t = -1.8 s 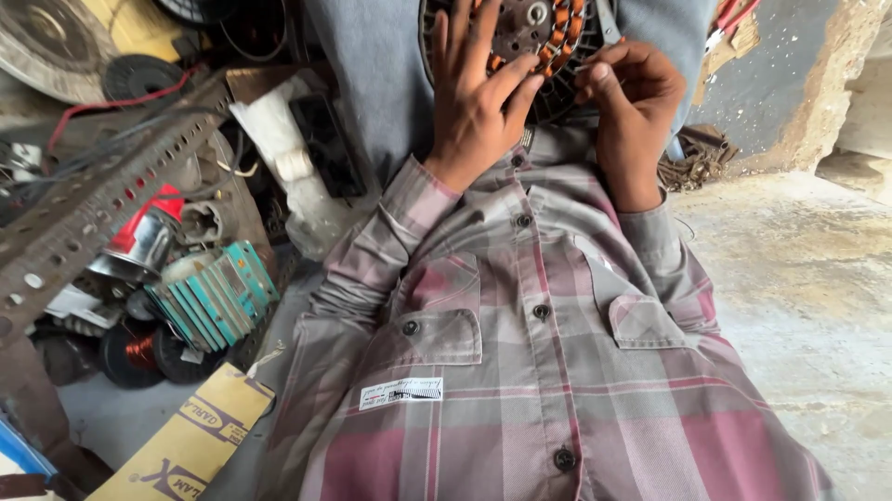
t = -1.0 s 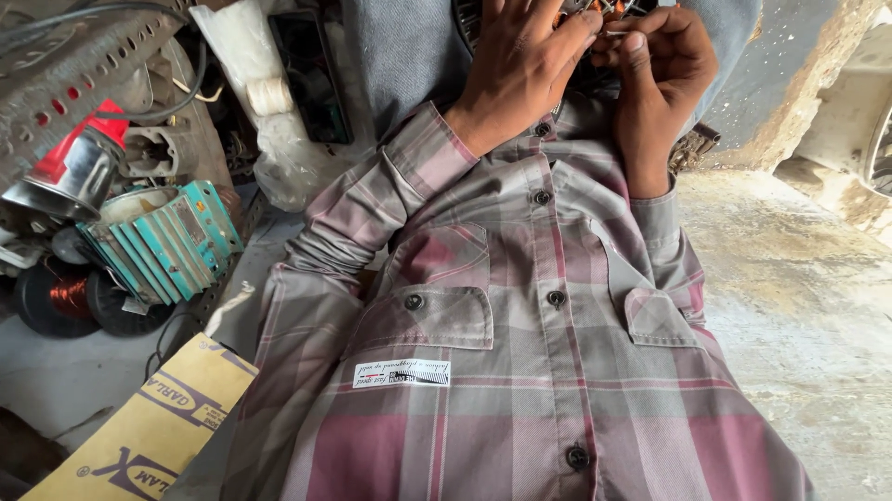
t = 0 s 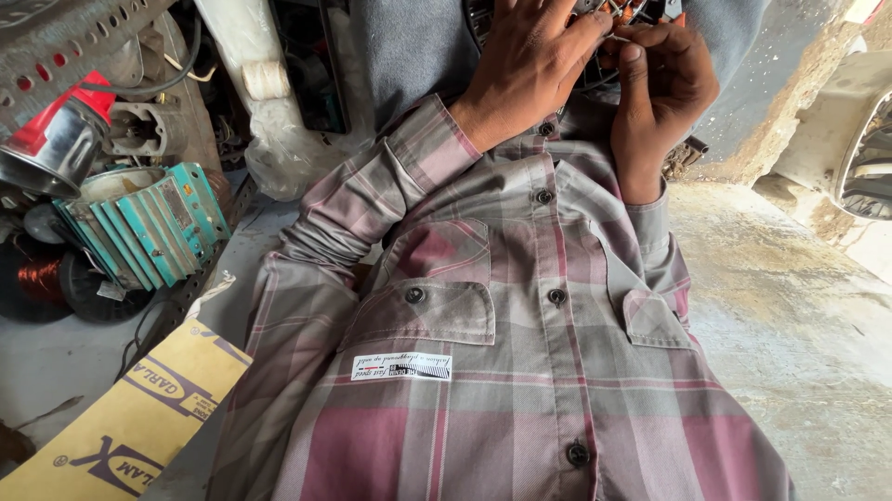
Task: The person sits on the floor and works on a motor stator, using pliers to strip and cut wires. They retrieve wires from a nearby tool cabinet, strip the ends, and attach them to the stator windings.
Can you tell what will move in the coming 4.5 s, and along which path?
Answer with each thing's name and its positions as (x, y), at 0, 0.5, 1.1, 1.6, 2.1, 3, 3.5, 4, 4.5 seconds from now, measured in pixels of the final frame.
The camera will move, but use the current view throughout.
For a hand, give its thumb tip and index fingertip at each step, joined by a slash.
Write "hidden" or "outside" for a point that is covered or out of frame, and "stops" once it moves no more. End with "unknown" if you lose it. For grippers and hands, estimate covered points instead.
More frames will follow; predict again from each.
copper-wound motor stator: (610, 11) (610, 12) (603, 5) outside outside outside outside stops
left hand: (597, 38)/(603, 17) (597, 39)/(601, 18) (595, 29)/(598, 8) (591, 26)/(592, 2) (588, 31)/(591, 5) (579, 22)/outside (575, 20)/outside (578, 22)/outside (583, 20)/outside
right hand: (632, 43)/(638, 37) (632, 42)/(637, 37) (626, 35)/(632, 30) (619, 31)/(626, 26) (619, 31)/(624, 26) (613, 27)/(619, 22) (614, 29)/(616, 27) (609, 27)/(615, 22) (616, 22)/(618, 27)

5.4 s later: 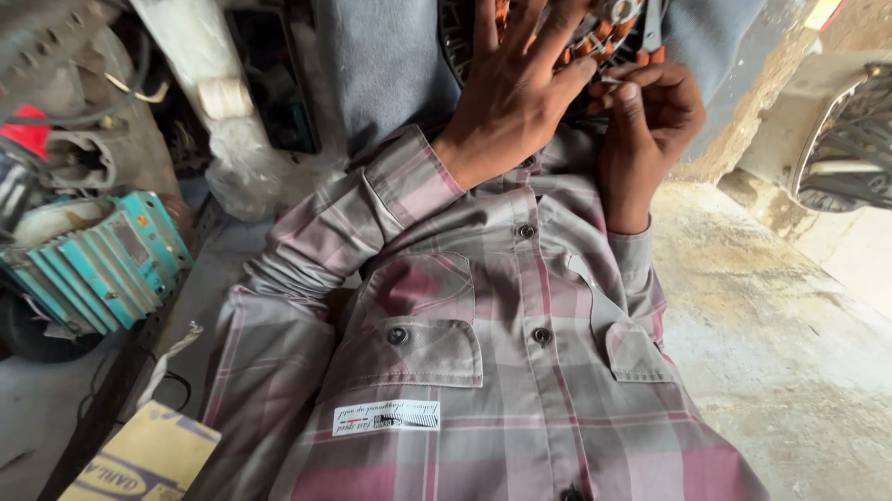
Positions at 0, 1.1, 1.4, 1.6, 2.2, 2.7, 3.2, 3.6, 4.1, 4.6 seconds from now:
copper-wound motor stator: (578, 17) (600, 47) (603, 44) (604, 45) (606, 47) (607, 47) (606, 49) (607, 49) (594, 44) (579, 24)
right hand: (628, 80)/(634, 80) (629, 81)/(635, 82) (632, 80)/(638, 85) (631, 80)/(636, 85) (635, 80)/(643, 85) (630, 79)/(639, 84) (631, 81)/(641, 80) (626, 81)/(636, 80) (614, 79)/(624, 74) (606, 74)/(614, 73)

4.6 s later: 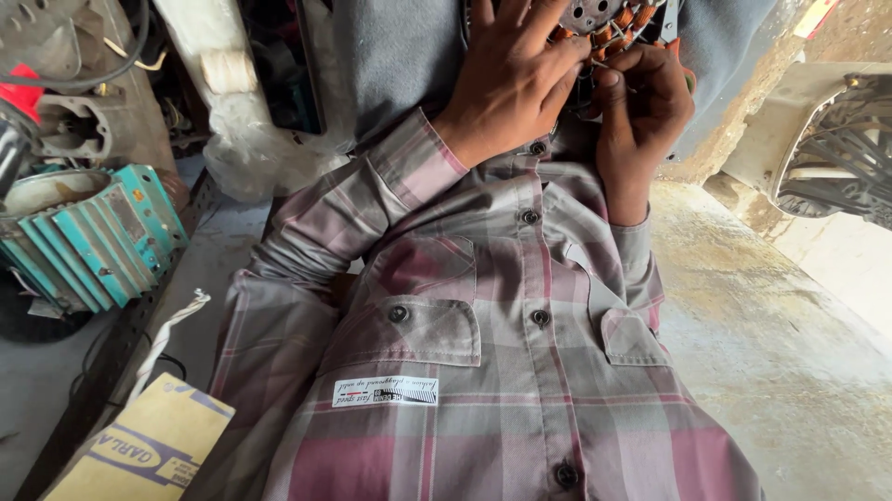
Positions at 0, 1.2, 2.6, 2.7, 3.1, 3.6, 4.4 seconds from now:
copper-wound motor stator: (585, 17) outside outside outside outside (590, 4) outside
left hand: (572, 65)/(582, 40) (593, 65)/(603, 52) (581, 75)/(588, 66) (589, 81)/(590, 69) (574, 81)/(582, 71) (585, 99)/(585, 71) (615, 52)/(612, 21)
right hand: (609, 68)/(617, 68) (613, 68)/(619, 69) (616, 70)/(627, 66) (629, 72)/(638, 71) (605, 91)/(617, 72) (648, 91)/(655, 77) (657, 70)/(671, 54)

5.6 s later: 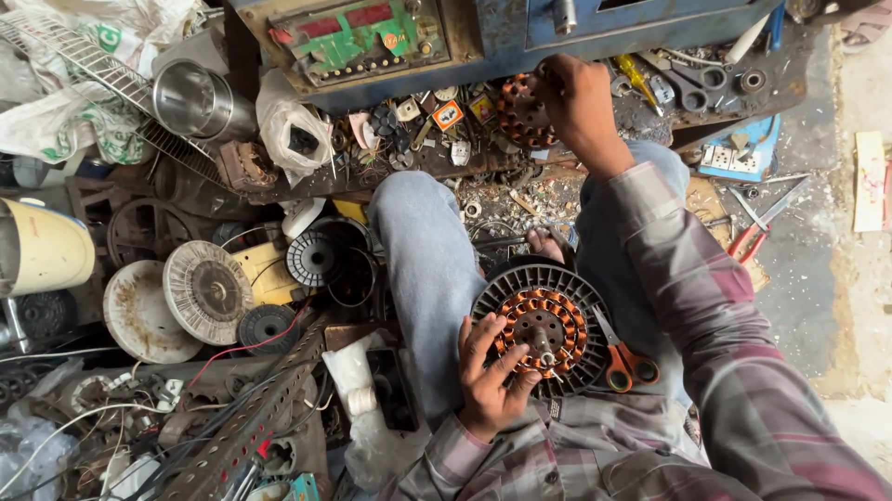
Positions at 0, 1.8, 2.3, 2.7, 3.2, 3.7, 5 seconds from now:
red wire: hidden hidden hidden hidden (606, 28) (617, 118) (625, 86)
yellow and green wire bunch: hidden hidden hidden hidden (603, 39) (601, 104) (605, 65)
left hand: (535, 376)/(527, 346) (459, 192)/(483, 196) (470, 193)/(488, 197) (486, 196)/(496, 200) (510, 190)/(514, 189) (592, 80)/(600, 76) (608, 50)/(601, 59)

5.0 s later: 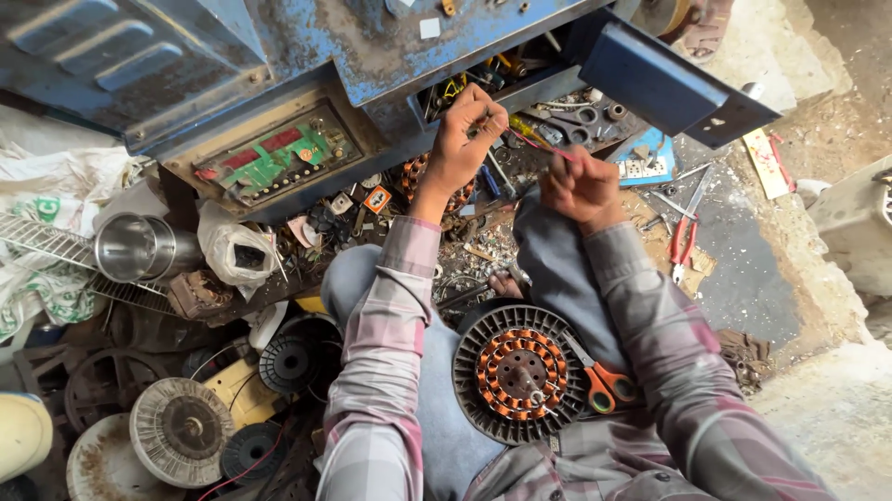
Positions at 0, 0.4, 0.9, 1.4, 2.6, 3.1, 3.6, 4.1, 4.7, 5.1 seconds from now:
red wire: (530, 141) (521, 147) (532, 132) (545, 129) (495, 121) (499, 122) (493, 120) (488, 103) stops
yellow and green wire bunch: (507, 128) (493, 128) (506, 125) (504, 119) (486, 115) (480, 101) (489, 120) (494, 138) (508, 146) (486, 134)
left hand: (505, 116)/(503, 123) (500, 116)/(491, 113) (505, 121)/(501, 120) (501, 110)/(499, 110) (485, 119)/(483, 83) (486, 106)/(482, 97) (489, 110)/(492, 95) (480, 103)/(486, 100) (503, 120)/(504, 130) (462, 128)/(456, 138)
right hand: (584, 147)/(575, 169) (551, 157)/(549, 163) (589, 139)/(580, 154) (570, 189)/(568, 204) (498, 128)/(500, 122) (515, 129)/(515, 148) (507, 144)/(506, 153) (507, 165)/(517, 176) (543, 165)/(546, 181) (538, 140)/(545, 141)

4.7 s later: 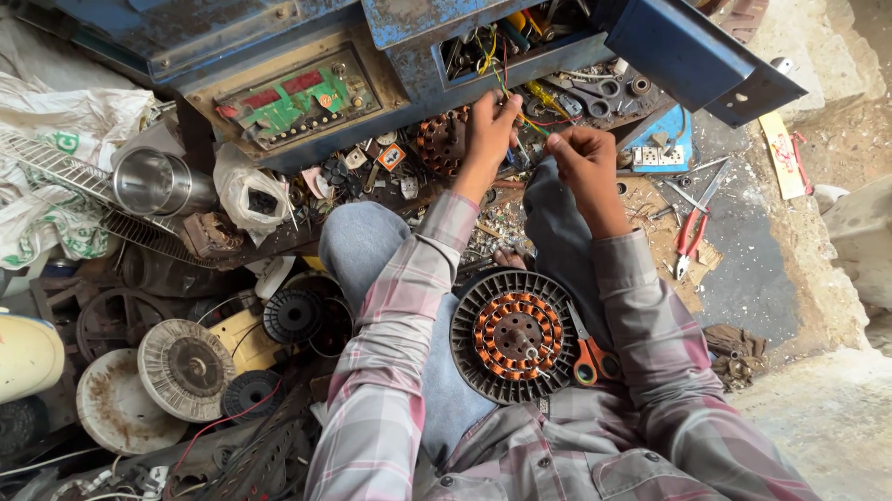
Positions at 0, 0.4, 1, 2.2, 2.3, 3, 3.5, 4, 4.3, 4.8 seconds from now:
red wire: (505, 67) (504, 72) (512, 77) (559, 125) (543, 134) (548, 153) (550, 147) (546, 125) (526, 117) (492, 127)
yellow and green wire bunch: (521, 116) (501, 102) (479, 61) (482, 60) (483, 55) (482, 56) (495, 56) (486, 54) (480, 66) (479, 87)
left hand: (519, 89)/(519, 99) (478, 94)/(471, 103) (483, 84)/(484, 79) (522, 120)/(523, 115) (520, 117)/(518, 112) (527, 126)/(528, 116) (524, 118)/(525, 110) (512, 110)/(510, 108) (494, 86)/(493, 82) (481, 78)/(476, 73)
right hand: (554, 136)/(556, 153) (551, 112)/(558, 114) (501, 81)/(497, 86) (625, 125)/(612, 132) (611, 141)/(607, 150) (594, 165)/(596, 171) (600, 157)/(600, 163) (611, 119)/(609, 128) (562, 121)/(563, 129) (490, 155)/(488, 145)

